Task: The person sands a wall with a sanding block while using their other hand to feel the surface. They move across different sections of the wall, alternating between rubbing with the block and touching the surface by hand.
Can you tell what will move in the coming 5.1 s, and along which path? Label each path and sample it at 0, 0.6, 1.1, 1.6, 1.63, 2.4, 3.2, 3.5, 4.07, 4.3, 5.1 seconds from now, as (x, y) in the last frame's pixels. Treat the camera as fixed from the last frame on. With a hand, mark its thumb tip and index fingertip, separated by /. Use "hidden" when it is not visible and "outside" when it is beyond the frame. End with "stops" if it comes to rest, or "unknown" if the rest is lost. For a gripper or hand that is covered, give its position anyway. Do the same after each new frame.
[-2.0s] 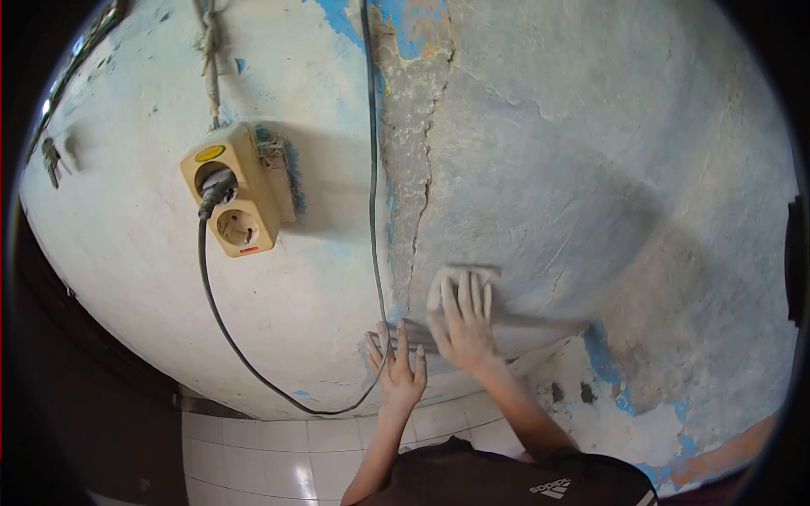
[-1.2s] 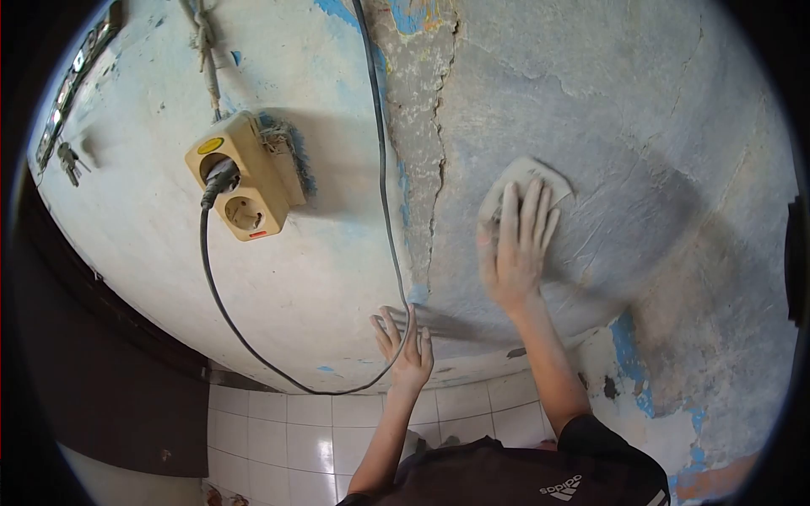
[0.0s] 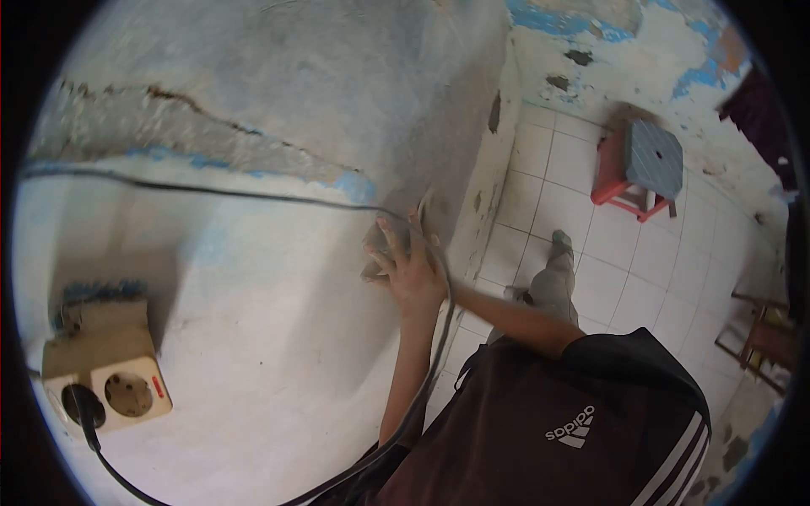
dusty white sandpaper pad: (428, 213) (447, 249) (446, 239) (448, 237) (449, 231) (482, 109) (479, 127) (482, 108) (484, 100) (494, 54) (491, 39)
left hand: (433, 246)/(411, 214) (440, 256)/(426, 227) (448, 254)/(433, 224) (459, 239)/(442, 207) (462, 235)/(444, 202) (474, 172)/(446, 145) (486, 110)/(458, 84) (487, 113)/(460, 90) (497, 95)/(472, 74) (504, 78)/(481, 61) (508, 15)/outside
right hand: (415, 214)/(425, 190) (425, 255)/(436, 234) (422, 258)/(432, 234) (424, 247)/(432, 222) (424, 244)/(433, 219) (458, 127)/(465, 117) (462, 141)/(465, 124) (468, 114)/(474, 104) (468, 111)/(472, 101) (479, 59)/(480, 52) (480, 43)/(477, 38)

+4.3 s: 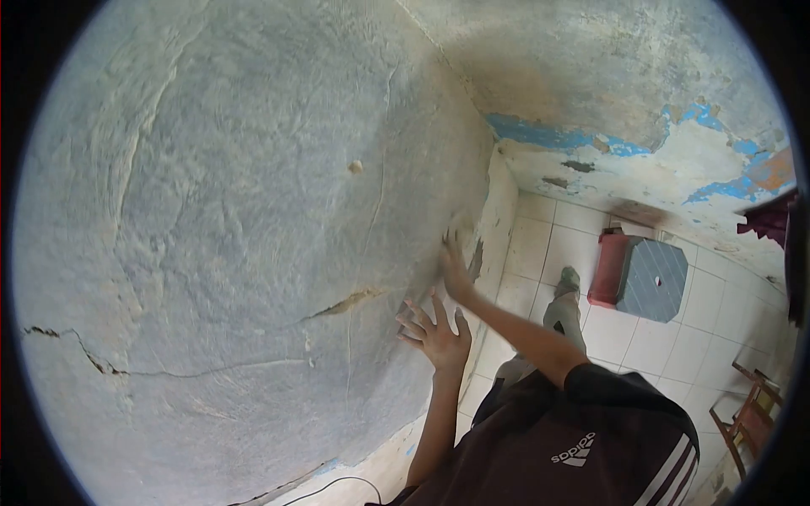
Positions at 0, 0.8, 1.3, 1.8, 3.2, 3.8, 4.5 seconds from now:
dusty white sandpaper pad: (457, 244) (461, 198) (446, 131) (389, 44) outside (283, 57) (312, 235)
left hand: (456, 314)/(430, 294) (464, 226)/(441, 199) (465, 207)/(439, 176) (451, 144)/(411, 124) (420, 127)/(368, 130) (400, 201)/(339, 216) (376, 326)/(324, 337)
right hand: (437, 262)/(441, 241) (445, 211)/(445, 194) (433, 170)/(431, 146) (390, 96)/(377, 56) (303, 50)/outside (306, 133)/(275, 67) (329, 293)/(291, 236)

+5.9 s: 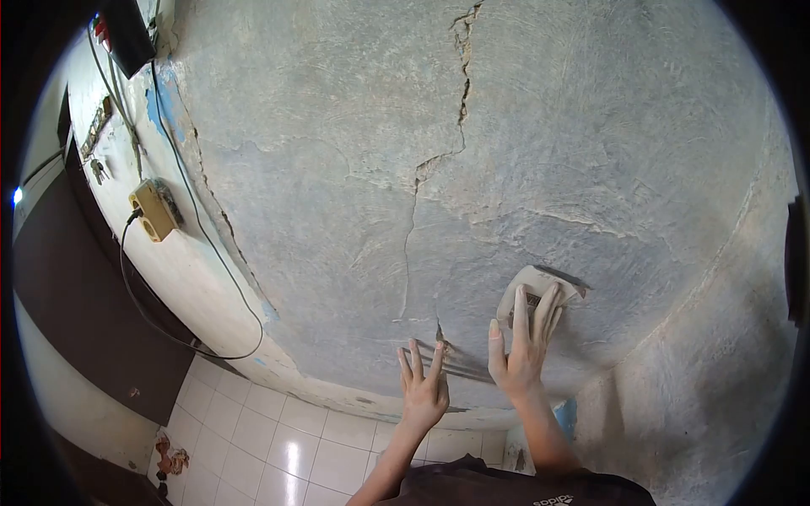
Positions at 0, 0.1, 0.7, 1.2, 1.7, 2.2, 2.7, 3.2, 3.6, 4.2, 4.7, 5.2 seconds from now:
dusty white sandpaper pad: (538, 295) (512, 313) (436, 317) (362, 271) (360, 279) (315, 240) (322, 249) (299, 239) (298, 312) (307, 360) (298, 366) (309, 373)
left hand: (440, 378)/(439, 346) (436, 378)/(435, 347) (375, 362)/(363, 332) (300, 351)/(289, 322) stops
right hand: (490, 333)/(517, 295) (471, 341)/(497, 306) (401, 343)/(434, 308) (322, 295)/(358, 267) (329, 294)/(366, 275) (289, 270)/(311, 238) (293, 282)/(315, 248) (275, 278)/(294, 242) (279, 321)/(300, 304) (291, 348)/(310, 348) (281, 345)/(301, 349) (294, 349)/(316, 363)

